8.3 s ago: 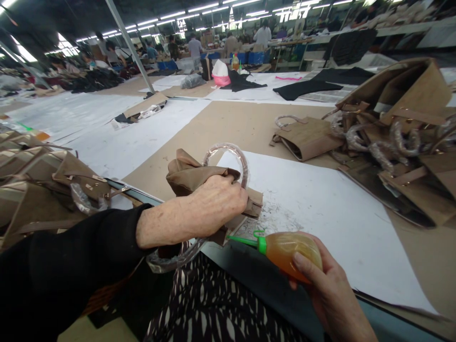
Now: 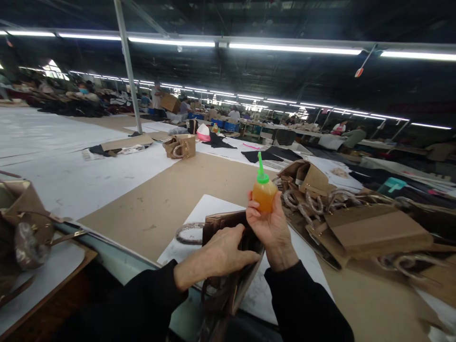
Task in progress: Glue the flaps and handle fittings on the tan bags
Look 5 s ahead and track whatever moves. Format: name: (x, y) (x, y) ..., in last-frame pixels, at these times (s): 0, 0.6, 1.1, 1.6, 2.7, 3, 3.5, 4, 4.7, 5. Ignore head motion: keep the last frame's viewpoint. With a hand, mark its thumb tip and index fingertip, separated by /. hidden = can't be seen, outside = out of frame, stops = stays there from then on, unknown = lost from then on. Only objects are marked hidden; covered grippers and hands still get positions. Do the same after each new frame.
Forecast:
glue bottle with green nozzle: (264, 196) (252, 200) (244, 190) (247, 191) (254, 198) (275, 209) (329, 249) (313, 236) (311, 241) (313, 237)
tan handbag with wrapped handles: (229, 261) (207, 226) (208, 223) (216, 229) (215, 232) (214, 232) hidden hidden (222, 251) (221, 252)
left hand: (253, 255)/(246, 244) (156, 217)/(159, 211) (199, 201)/(202, 183) (231, 212)/(221, 207) (210, 212)/(214, 211) (215, 205)/(218, 203) unknown
right hand: (275, 188)/(259, 188) (262, 191)/(252, 193) (253, 179)/(244, 184) (255, 179)/(245, 183) (265, 185)/(253, 187) (288, 198)/(271, 200) (329, 246)/(325, 235) (308, 242)/(319, 222) (306, 246)/(316, 227) (308, 243)/(320, 224)

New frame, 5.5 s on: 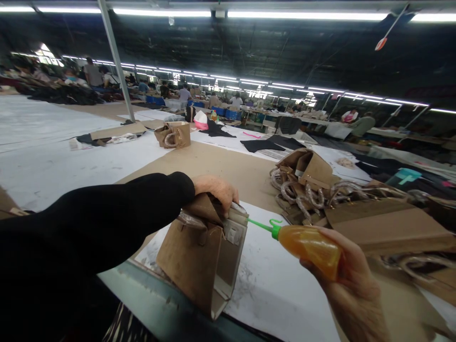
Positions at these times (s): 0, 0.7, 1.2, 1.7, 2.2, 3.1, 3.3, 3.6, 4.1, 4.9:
glue bottle with green nozzle: (309, 249) (304, 256) (297, 276) (287, 299) (280, 314) (263, 254) (261, 250) (259, 252) (258, 260) (252, 284)
tan handbag with wrapped handles: (202, 254) (203, 256) (203, 254) (204, 253) (204, 256) (181, 261) (180, 262) (179, 263) (177, 263) (174, 265)
left hand: (225, 217)/(235, 217) (225, 219)/(234, 218) (225, 220)/(234, 222) (225, 221)/(233, 224) (226, 228)/(234, 227) (208, 234)/(210, 235) (209, 235)/(210, 237) (205, 234)/(208, 237) (201, 236)/(207, 238) (201, 238)/(208, 239)
right hand: (302, 257)/(318, 232) (301, 263)/(312, 238) (293, 282)/(299, 258) (284, 306)/(287, 279) (275, 320)/(278, 292) (259, 254)/(268, 240) (257, 250)/(267, 239) (255, 253)/(264, 240) (256, 260)/(263, 249) (251, 284)/(257, 269)

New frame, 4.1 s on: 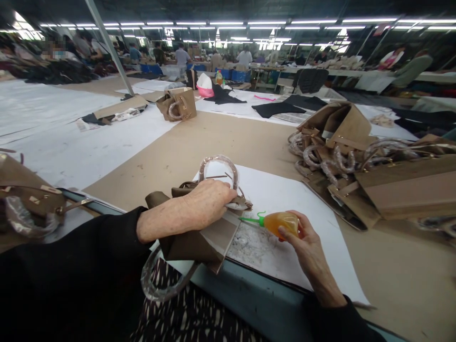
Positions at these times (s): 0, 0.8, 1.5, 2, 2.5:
glue bottle with green nozzle: (281, 224) (277, 246) (280, 262) (274, 274) (280, 275)
right hand: (279, 225)/(286, 214) (276, 246)/(280, 232) (279, 263)/(284, 245) (274, 277)/(275, 256) (282, 270)/(281, 257)

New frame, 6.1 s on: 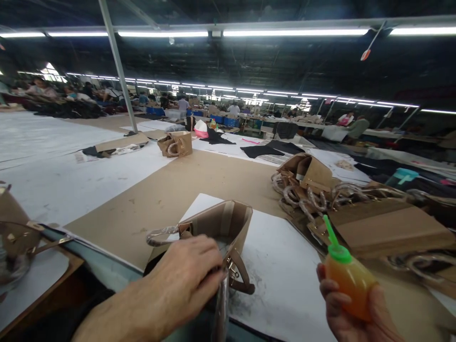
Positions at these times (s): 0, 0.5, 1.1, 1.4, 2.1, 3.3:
glue bottle with green nozzle: hidden (329, 264) (279, 224) (281, 225) (299, 229) (295, 262)
tan handbag with wrapped handles: (210, 247) (224, 251) (227, 260) (230, 258) (234, 260) hidden
left hand: (225, 282)/(221, 285) (223, 257)/(213, 264) (223, 233)/(215, 212) (233, 225)/(219, 219) (222, 218)/(224, 213) unknown

